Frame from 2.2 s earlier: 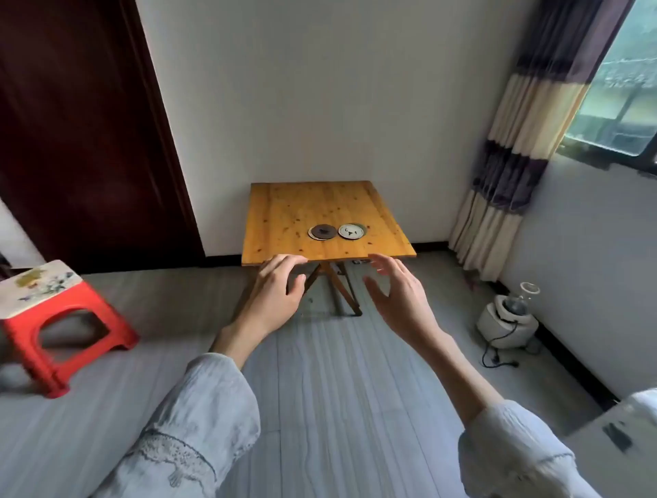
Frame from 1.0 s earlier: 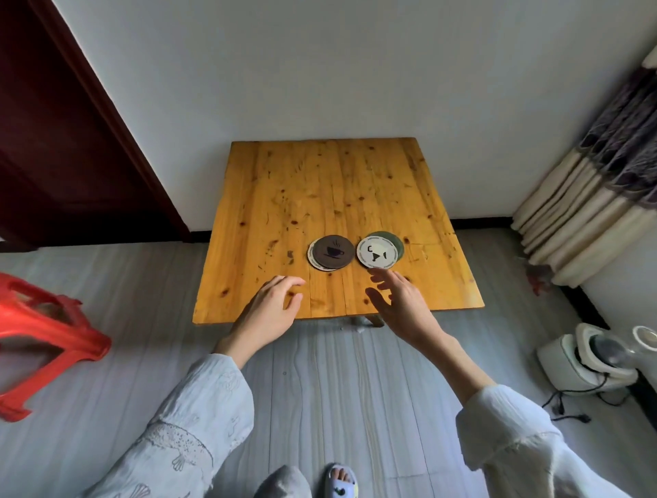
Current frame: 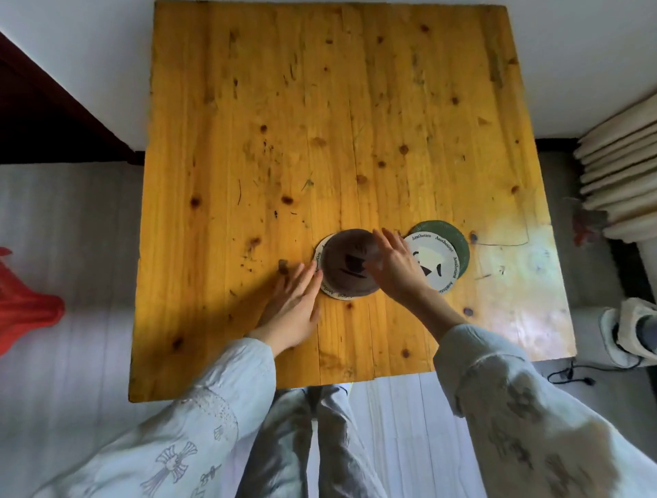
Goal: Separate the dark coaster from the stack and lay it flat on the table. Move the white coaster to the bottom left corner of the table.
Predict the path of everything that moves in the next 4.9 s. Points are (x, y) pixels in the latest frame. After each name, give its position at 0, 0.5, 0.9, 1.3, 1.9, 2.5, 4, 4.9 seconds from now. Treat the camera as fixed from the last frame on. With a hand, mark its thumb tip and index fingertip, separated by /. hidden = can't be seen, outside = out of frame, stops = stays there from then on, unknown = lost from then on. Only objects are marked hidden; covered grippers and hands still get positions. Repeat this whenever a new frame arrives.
dark brown coaster with coffee cup design: (353, 263) (356, 273) (358, 322) (362, 347) (376, 342) stops
cream coaster with spotted mug design: (344, 267) (344, 267) (344, 267) (344, 267) (344, 267) (344, 267) (346, 265) (259, 297)
left hand: (319, 303)/(319, 263) (321, 299)/(319, 268) (325, 317)/(320, 307) (326, 344)/(327, 333) (347, 345)/(342, 327) (341, 351)/(341, 324) (320, 274)/(308, 252) (214, 302)/(208, 271)
right hand: (368, 261)/(377, 227) (384, 256)/(380, 249) (387, 308)/(381, 299) (391, 331)/(386, 322) (402, 334)/(398, 321) (415, 330)/(406, 317) (389, 265)/(383, 264) (300, 271)/(300, 269)

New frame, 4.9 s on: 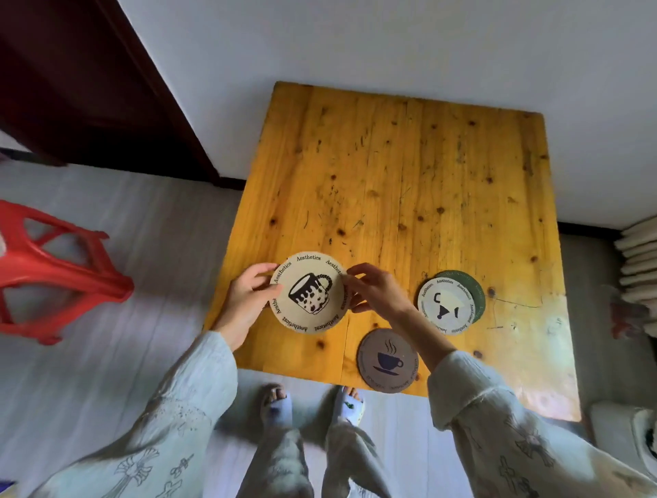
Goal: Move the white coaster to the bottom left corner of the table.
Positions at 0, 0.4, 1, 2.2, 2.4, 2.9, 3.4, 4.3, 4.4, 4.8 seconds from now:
cream coaster with spotted mug design: (310, 293) (178, 270) (107, 228) (263, 167) (268, 183) (271, 198) (268, 194) (267, 190) stops
left hand: (282, 286)/(281, 265) (129, 261)/(133, 239) (72, 192)/(83, 179) (260, 136)/(271, 140) (268, 152)/(281, 157) (270, 166)/(282, 174) (263, 168)/(278, 172) (261, 165)/(277, 166) (261, 161)/(278, 161) (280, 165)/(299, 172)
right hand: (345, 278)/(344, 278) (209, 258)/(213, 257) (130, 213)/(139, 215) (269, 180)/(267, 184) (271, 197)/(271, 198) (273, 212)/(277, 216) (260, 207)/(274, 209) (261, 199)/(275, 208) (263, 196)/(275, 207) (276, 219)/(288, 227)

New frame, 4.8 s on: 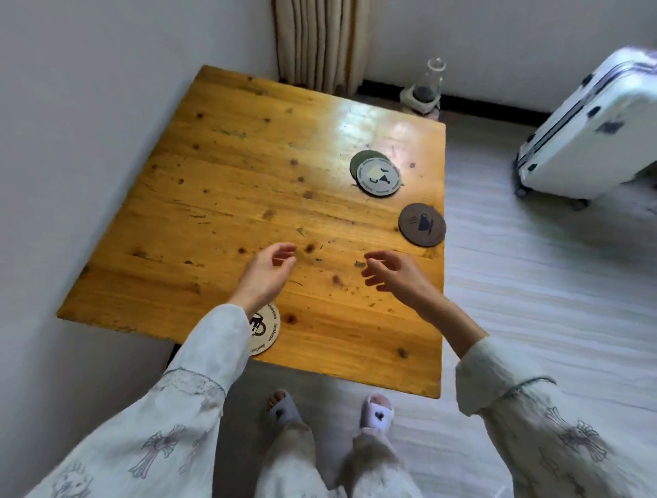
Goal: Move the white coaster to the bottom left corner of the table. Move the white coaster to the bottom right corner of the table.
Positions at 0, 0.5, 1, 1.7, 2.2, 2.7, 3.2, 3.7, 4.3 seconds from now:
white coaster with kettle design: (379, 177) (379, 177) (379, 177) (379, 177) (379, 177) (382, 174) (385, 159) (413, 49) outside
left hand: (295, 256)/(297, 243) (597, 226)/(618, 217) (604, 110)/(600, 104) (504, 23)/(500, 19) (441, 106)/(429, 112) (389, 178)/(366, 183) (380, 152)/(368, 147) (414, 22)/(413, 6) outside
right hand: (368, 259)/(362, 257) outside/(640, 216) outside/(655, 114) (548, 8)/(531, 17) (458, 56)/(448, 70) (396, 141)/(389, 151) (394, 135)/(391, 146) (424, 23)/(419, 29) outside

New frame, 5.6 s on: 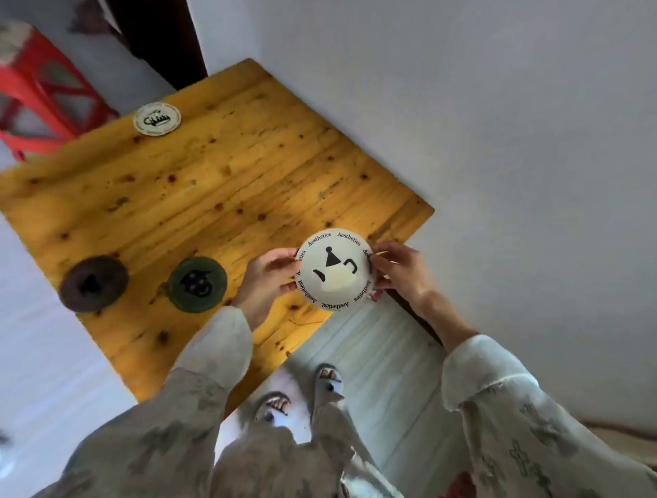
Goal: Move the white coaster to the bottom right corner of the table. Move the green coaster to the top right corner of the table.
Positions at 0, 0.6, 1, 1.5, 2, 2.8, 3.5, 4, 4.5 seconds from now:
white coaster with kettle design: (335, 270) (297, 298) (297, 304) (302, 299) stops
green coaster: (197, 284) (197, 284) (197, 284) (197, 284) (197, 284) (198, 285) (216, 267) (298, 201) (357, 156)
left hand: (300, 265)/(301, 254) (272, 309)/(271, 303) (274, 313)/(275, 306) (286, 313)/(284, 299) (289, 314)/(288, 298) (189, 308)/(177, 297) (201, 265)/(199, 255) (276, 195)/(278, 185) (334, 155)/(329, 150)
right hand: (372, 258)/(368, 254) (317, 277)/(313, 274) (315, 282)/(310, 282) (320, 275)/(311, 279) (324, 273)/(317, 277) (261, 264)/(258, 264) (251, 263)/(254, 262) (326, 191)/(319, 190) (376, 162)/(376, 159)

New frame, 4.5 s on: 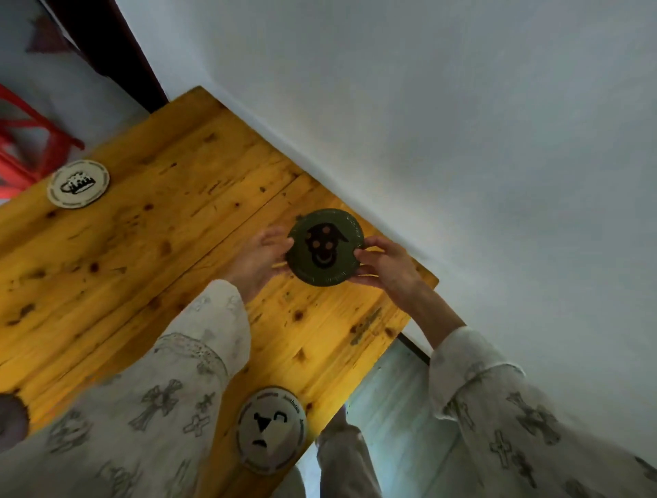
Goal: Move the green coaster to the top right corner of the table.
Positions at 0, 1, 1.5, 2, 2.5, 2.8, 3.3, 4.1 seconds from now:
green coaster: (325, 247) (282, 214) (281, 198) (284, 186) stops
left hand: (294, 242)/(289, 230) (275, 222)/(267, 199) (287, 219)/(283, 192) (287, 207)/(286, 180) (289, 206)/(287, 178) (289, 205)/(286, 178) (249, 320)/(249, 295) (244, 426)/(244, 394)
right hand: (353, 254)/(354, 248) (313, 222)/(311, 220) (311, 237)/(318, 210) (310, 237)/(317, 209) (311, 239)/(317, 211) (311, 238)/(317, 210) (293, 321)/(292, 305) (284, 397)/(293, 387)

